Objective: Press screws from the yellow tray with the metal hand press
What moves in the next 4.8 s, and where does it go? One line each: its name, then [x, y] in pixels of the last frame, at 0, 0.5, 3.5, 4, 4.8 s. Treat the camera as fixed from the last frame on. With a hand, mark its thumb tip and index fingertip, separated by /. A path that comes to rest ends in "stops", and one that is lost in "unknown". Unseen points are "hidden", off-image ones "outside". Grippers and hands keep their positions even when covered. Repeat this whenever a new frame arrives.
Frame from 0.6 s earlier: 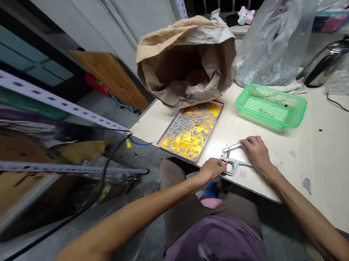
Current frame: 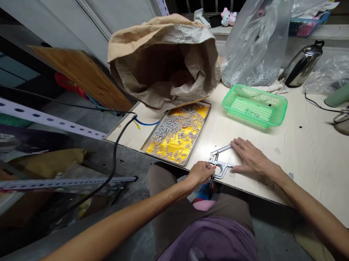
metal hand press: [221, 161] [222, 161] hidden hidden [227, 155]
left hand: [213, 172]/[213, 173] [214, 171]/[213, 172] [183, 94]/[179, 84] [166, 141]/[167, 143] [173, 137]/[178, 139]

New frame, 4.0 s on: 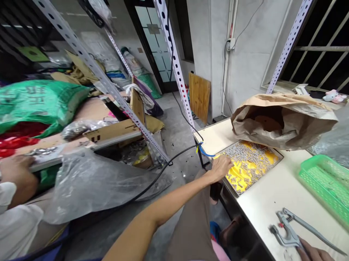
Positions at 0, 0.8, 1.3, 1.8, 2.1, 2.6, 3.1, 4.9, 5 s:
metal hand press: hidden [287, 227] [279, 224] [275, 222] [276, 223] [277, 223] [276, 224] hidden hidden
small silver screw: hidden hidden [271, 218] [268, 222] [266, 223] [267, 223] hidden hidden hidden
left hand: [231, 164]/[229, 166] [237, 165]/[239, 168] [269, 217]/[269, 217] [267, 222]/[267, 223] [265, 223]/[266, 226] [266, 226]/[267, 227] [266, 229]/[267, 229] unknown

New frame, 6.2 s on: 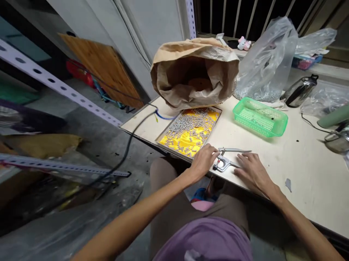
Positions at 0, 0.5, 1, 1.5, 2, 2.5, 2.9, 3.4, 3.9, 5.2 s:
metal hand press: [225, 159] [224, 160] [230, 157] [231, 156] [232, 155] [232, 155] [232, 155] [232, 155] [230, 154] [227, 158]
small silver screw: hidden hidden hidden hidden hidden hidden hidden hidden [221, 150] [220, 162]
left hand: [219, 155]/[217, 154] [216, 163]/[214, 165] unknown
right hand: [235, 167]/[235, 157] [232, 165]/[229, 162] [237, 162]/[232, 160] [238, 160]/[234, 158] [225, 172]/[223, 170] [217, 169]/[212, 172] [255, 120]/[253, 120] [215, 150]/[212, 145] [241, 164]/[239, 165] [244, 166]/[236, 165]

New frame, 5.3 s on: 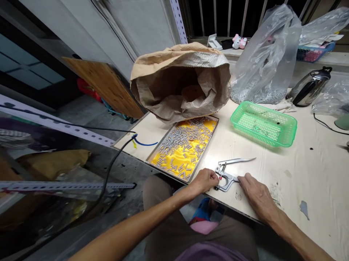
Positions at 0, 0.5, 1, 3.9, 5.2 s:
left hand: [215, 182]/[216, 185] [215, 185]/[216, 188] [216, 187]/[217, 187] [237, 182]/[239, 183] [219, 182]/[220, 183]
right hand: [247, 186]/[238, 182] [245, 185]/[239, 186] [239, 183]/[237, 160] [239, 184]/[241, 184] [244, 182]/[236, 178]

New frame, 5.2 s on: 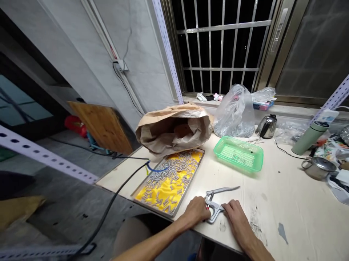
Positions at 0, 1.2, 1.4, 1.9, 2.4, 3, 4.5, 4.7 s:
small silver screw: hidden hidden hidden [203, 205] [208, 212] [206, 214] hidden hidden
left hand: [204, 214]/[204, 215] [177, 175]/[179, 179] [179, 183]/[178, 186] [201, 206]/[201, 206] [208, 213]/[206, 216] [207, 216]/[203, 221] [221, 216]/[222, 203] [222, 210]/[220, 206]
right hand: [227, 209]/[220, 207] [225, 211]/[221, 203] [224, 209]/[221, 202] [226, 209]/[220, 205] [228, 210]/[221, 206] [227, 212]/[220, 208] [228, 216]/[226, 204] [228, 210]/[228, 211]

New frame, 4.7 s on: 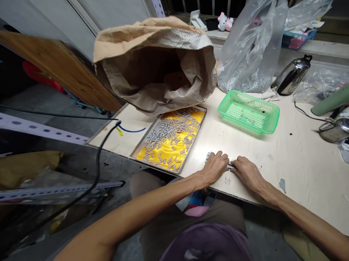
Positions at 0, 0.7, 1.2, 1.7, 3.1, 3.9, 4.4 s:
metal hand press: [227, 165] [210, 164] [220, 155] [211, 165] stops
left hand: [227, 168]/[225, 164] [237, 189]/[237, 177] [204, 181]/[205, 181] [183, 141]/[183, 144] [191, 172]/[199, 171] [203, 170]/[202, 173] [202, 172]/[203, 174]
right hand: [233, 168]/[233, 168] [230, 150]/[231, 152] [200, 154]/[198, 156] [223, 149]/[224, 151] [222, 169]/[222, 171] stops

